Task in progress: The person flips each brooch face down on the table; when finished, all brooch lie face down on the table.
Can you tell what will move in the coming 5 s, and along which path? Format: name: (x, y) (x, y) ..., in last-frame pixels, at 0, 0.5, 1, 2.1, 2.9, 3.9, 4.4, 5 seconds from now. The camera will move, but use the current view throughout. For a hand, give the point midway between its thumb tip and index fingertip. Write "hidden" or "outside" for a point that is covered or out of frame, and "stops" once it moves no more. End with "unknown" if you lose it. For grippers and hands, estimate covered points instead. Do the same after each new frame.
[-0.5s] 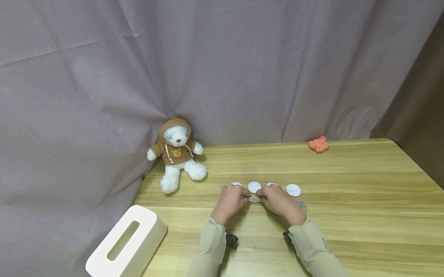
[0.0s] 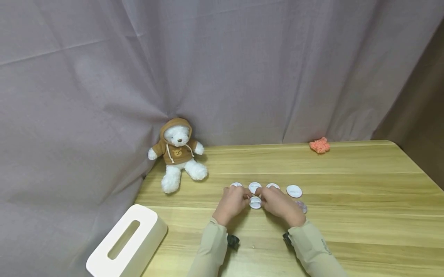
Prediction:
left hand: (259, 199) (258, 200) (260, 203) (261, 204) (265, 198) (278, 205) (278, 208) (279, 208)
right hand: (266, 200) (265, 200) (266, 200) (268, 204) (272, 195) (287, 205) (290, 210) (291, 209)

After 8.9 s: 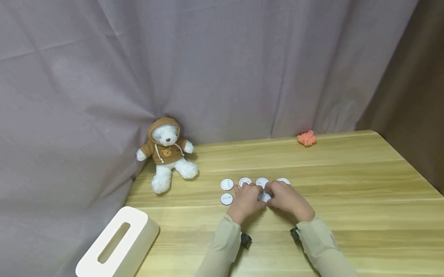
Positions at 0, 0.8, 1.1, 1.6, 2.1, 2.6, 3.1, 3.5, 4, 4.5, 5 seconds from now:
left hand: (270, 199) (274, 192) (280, 196) (288, 201) (288, 205) (289, 204) (292, 201) (291, 198) (290, 198) (290, 196) (287, 199)
right hand: (274, 198) (284, 188) (288, 192) (297, 201) (299, 203) (299, 203) (299, 204) (301, 200) (300, 199) stops

